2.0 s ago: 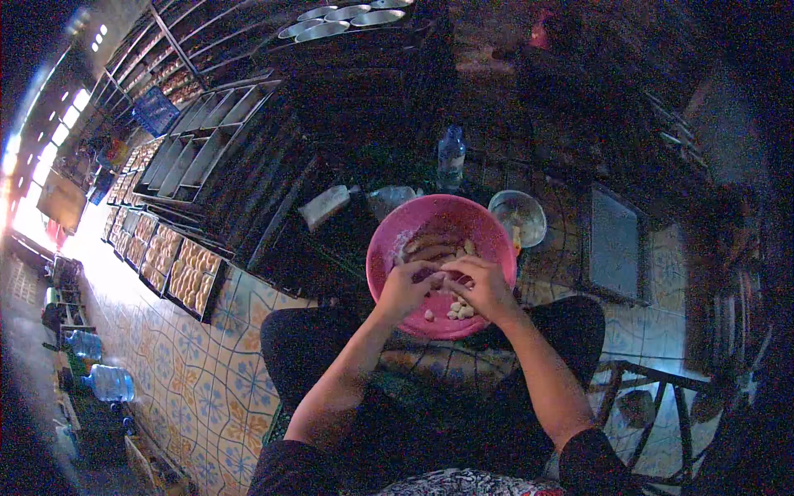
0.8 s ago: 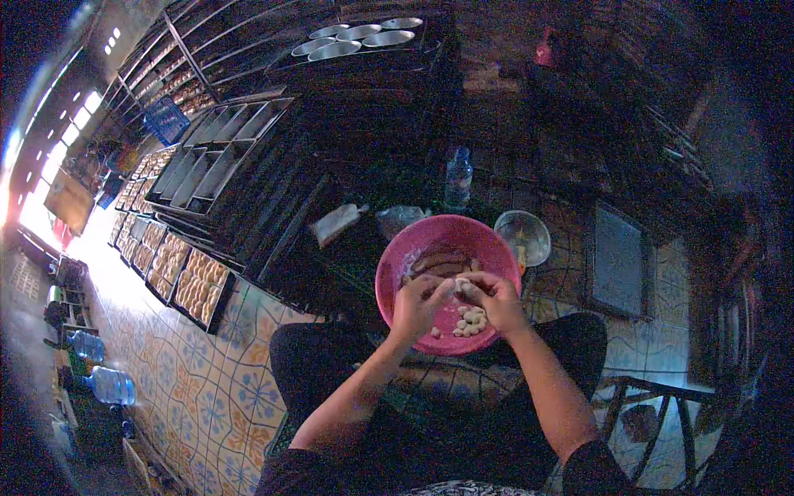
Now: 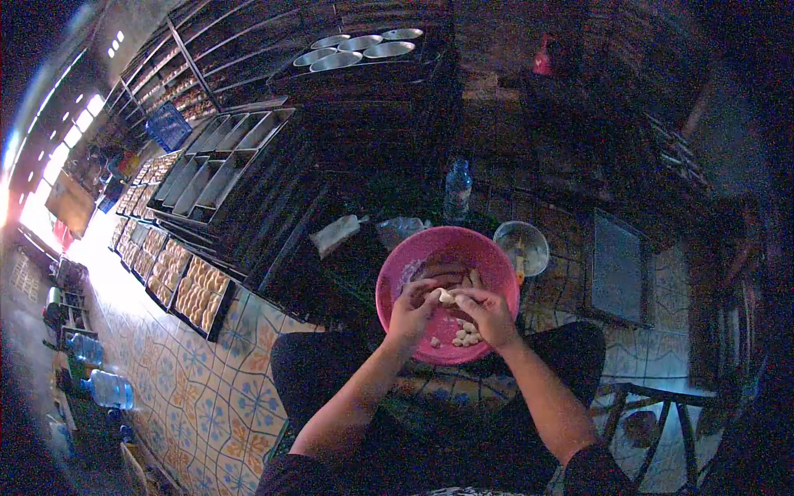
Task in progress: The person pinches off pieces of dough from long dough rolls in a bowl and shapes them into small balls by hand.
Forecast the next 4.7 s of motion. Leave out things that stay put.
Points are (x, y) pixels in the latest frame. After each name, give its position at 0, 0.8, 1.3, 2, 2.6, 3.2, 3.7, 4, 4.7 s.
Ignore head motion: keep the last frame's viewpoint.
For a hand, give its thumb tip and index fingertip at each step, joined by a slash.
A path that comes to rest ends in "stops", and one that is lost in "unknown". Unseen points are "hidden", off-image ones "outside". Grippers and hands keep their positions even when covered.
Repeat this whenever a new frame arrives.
left hand: (438, 288)/(440, 284) (443, 297)/(438, 299) (435, 289)/(438, 286) (443, 290)/(431, 275) (448, 304)/(449, 286) (449, 294)/(440, 282) (440, 294)/(441, 286) (431, 306)/(438, 300) (422, 292)/(417, 295)
right hand: (458, 297)/(455, 291) (451, 308)/(446, 291) (446, 305)/(444, 290) (452, 302)/(450, 286) (455, 303)/(460, 289) (458, 297)/(460, 291) (451, 300)/(452, 290) (452, 309)/(454, 297) (469, 323)/(471, 316)

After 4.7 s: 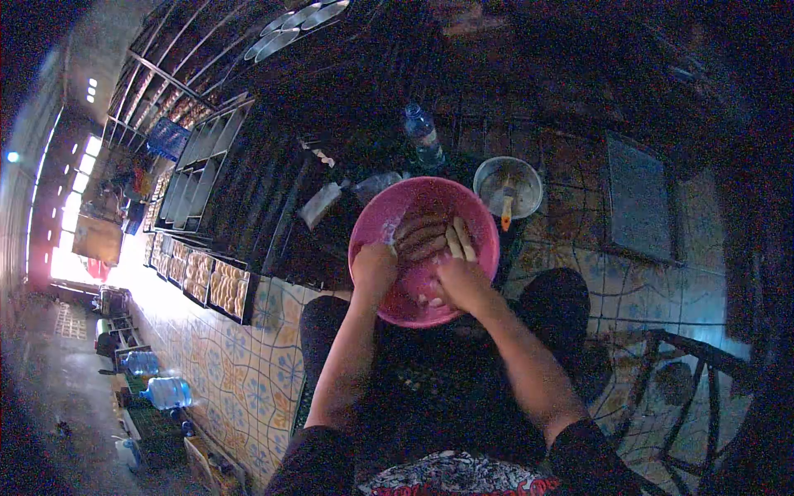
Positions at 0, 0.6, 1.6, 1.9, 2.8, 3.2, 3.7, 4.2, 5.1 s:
thin pale dough roll: (393, 250) (397, 260) (366, 266) (358, 265) (384, 281) (385, 279) (396, 267) (417, 259) (406, 259)
left hand: (389, 252)/(387, 256) (401, 256)/(391, 250) (349, 237)/(368, 237) (343, 245)/(374, 249) (348, 237)/(371, 229) (341, 238)/(362, 234) (371, 238)/(388, 235) (415, 264)/(418, 247) (401, 259)/(405, 252)
right hand: (435, 281)/(440, 273) (424, 279)/(420, 257) (387, 284)/(395, 279) (373, 272)/(373, 249) (387, 292)/(391, 279) (398, 284)/(402, 276) (405, 267)/(408, 257) (417, 246)/(428, 248) (409, 258)/(413, 248)

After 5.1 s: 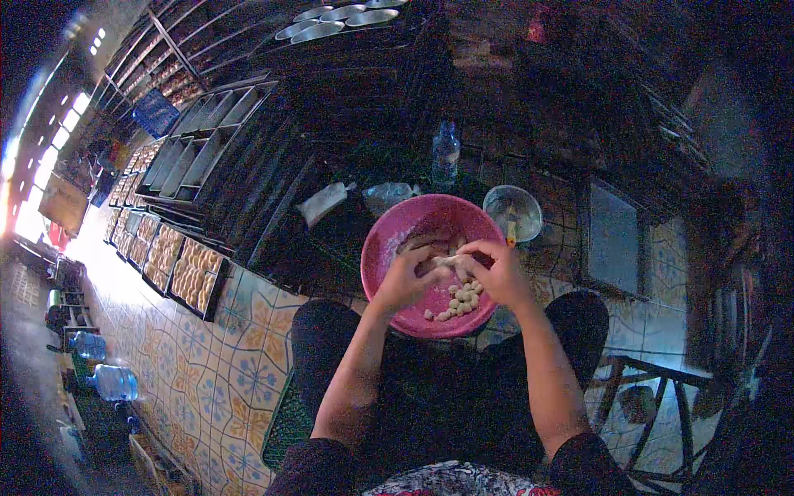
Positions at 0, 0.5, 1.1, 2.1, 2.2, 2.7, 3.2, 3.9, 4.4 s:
small pale dough piece: hidden hidden hidden (445, 270) (442, 268) hidden hidden (433, 215) (439, 215)
left hand: (439, 261)/(440, 255) (448, 264)/(449, 254) (444, 262)/(443, 255) (450, 269)/(446, 266) (450, 268)/(445, 266) (425, 241)/(425, 231) (405, 237)/(405, 238) (422, 218)/(426, 208) (432, 215)/(432, 209)
right hand: (460, 258)/(462, 250) (459, 267)/(458, 256) (454, 268)/(453, 257) (459, 275)/(455, 259) (460, 274)/(455, 259) (438, 247)/(436, 243) (421, 254)/(422, 249) (433, 217)/(430, 214) (439, 216)/(439, 216)

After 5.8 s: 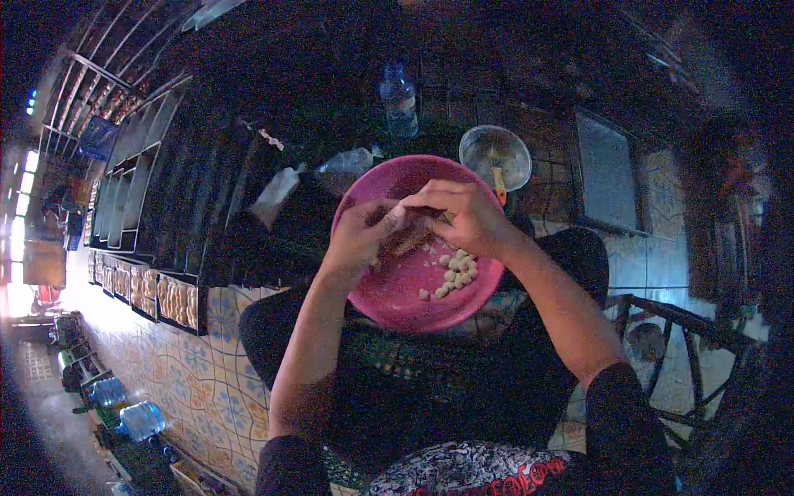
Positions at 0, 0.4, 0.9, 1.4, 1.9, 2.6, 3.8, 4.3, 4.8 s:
clear plastic water bottle: (399, 102) (399, 102) (399, 102) (399, 102) (399, 102) (402, 95) (298, 129) (304, 131) (304, 131)
small pale dough piece: (399, 212) (464, 193) (424, 260) hidden hidden hidden hidden (431, 262) (429, 253)
thin pale dough roll: hidden (382, 227) hidden hidden hidden (400, 284) stops
left hand: (400, 211)/(401, 207) (370, 232)/(372, 226) (372, 236)/(371, 238) (383, 239)/(378, 240) (376, 212)/(372, 209) (392, 71)/(377, 55) (287, 120)/(273, 107) (399, 270)/(401, 260) (393, 278)/(395, 274)
right hand: (422, 217)/(408, 200) (470, 195)/(463, 188) (420, 257)/(428, 246) (399, 283)/(397, 269) (396, 297)/(400, 287) (402, 142)/(400, 140) (325, 137)/(334, 108) (428, 262)/(431, 252) (426, 265)/(423, 258)

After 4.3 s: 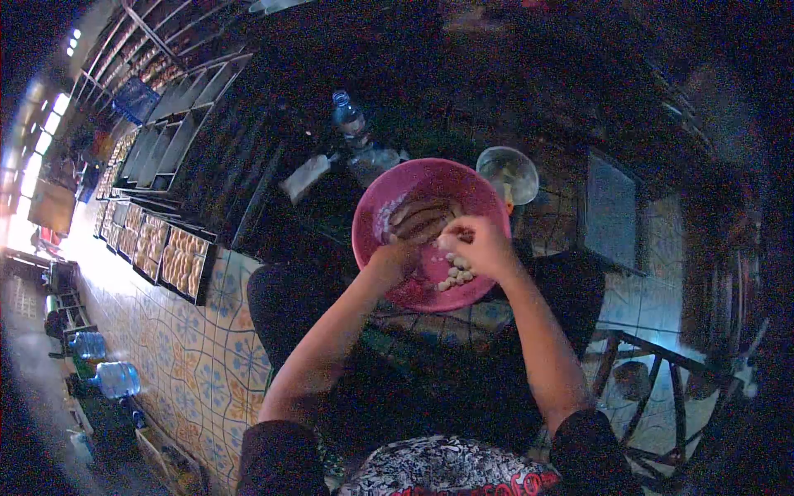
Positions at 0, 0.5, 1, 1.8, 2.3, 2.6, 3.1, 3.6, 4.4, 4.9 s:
small pale dough piece: (444, 241) (444, 231) (445, 220) (434, 216) (431, 199) (422, 209) (434, 214) (428, 223) (420, 222) (436, 216)
left hand: (411, 257)/(414, 249) (405, 262)/(407, 260) (434, 216)/(438, 216) (425, 208)/(421, 202) (423, 205)/(420, 197) (414, 201)/(409, 195) (425, 210)/(428, 211) (418, 211)/(420, 210) (415, 212)/(410, 213) (425, 214)/(424, 213)
right hand: (442, 239)/(445, 233) (434, 259)/(432, 253) (450, 227)/(451, 215) (441, 214)/(438, 203) (438, 209)/(438, 186) (429, 216)/(428, 196) (431, 217)/(439, 203) (430, 232)/(432, 210) (425, 238)/(427, 223) (443, 225)/(442, 210)

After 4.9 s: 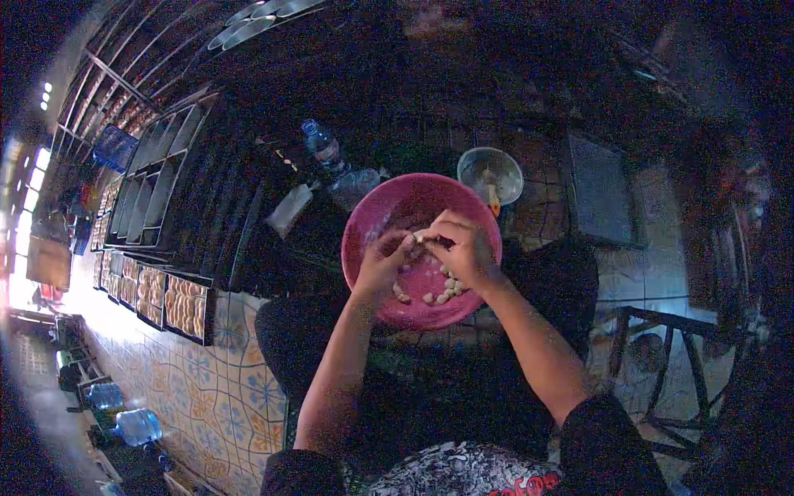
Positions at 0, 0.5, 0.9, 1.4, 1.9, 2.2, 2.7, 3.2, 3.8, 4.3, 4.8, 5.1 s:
small pale dough piece: (419, 236) (416, 226) (417, 227) (417, 263) (429, 264) (424, 265) (417, 266) (410, 267) (411, 272) (417, 257) (421, 257) (448, 239)
left hand: (409, 235)/(409, 234) (411, 226)/(418, 225) (414, 228)/(413, 227) (416, 251)/(416, 249) (405, 269)/(406, 262) (392, 263)/(390, 262) (393, 260)/(398, 266) (406, 266)/(402, 260) (412, 270)/(410, 262) (406, 256)/(412, 253) (413, 260)/(411, 256) (399, 254)/(398, 248)
right hand: (428, 245)/(424, 231) (422, 230)/(425, 223) (429, 237)/(421, 228) (422, 263)/(428, 250) (429, 269)/(435, 260) (427, 274)/(429, 262) (415, 274)/(416, 251) (417, 268)/(414, 254) (423, 270)/(421, 260) (419, 263)/(421, 254) (428, 245)/(424, 250) (459, 222)/(449, 226)

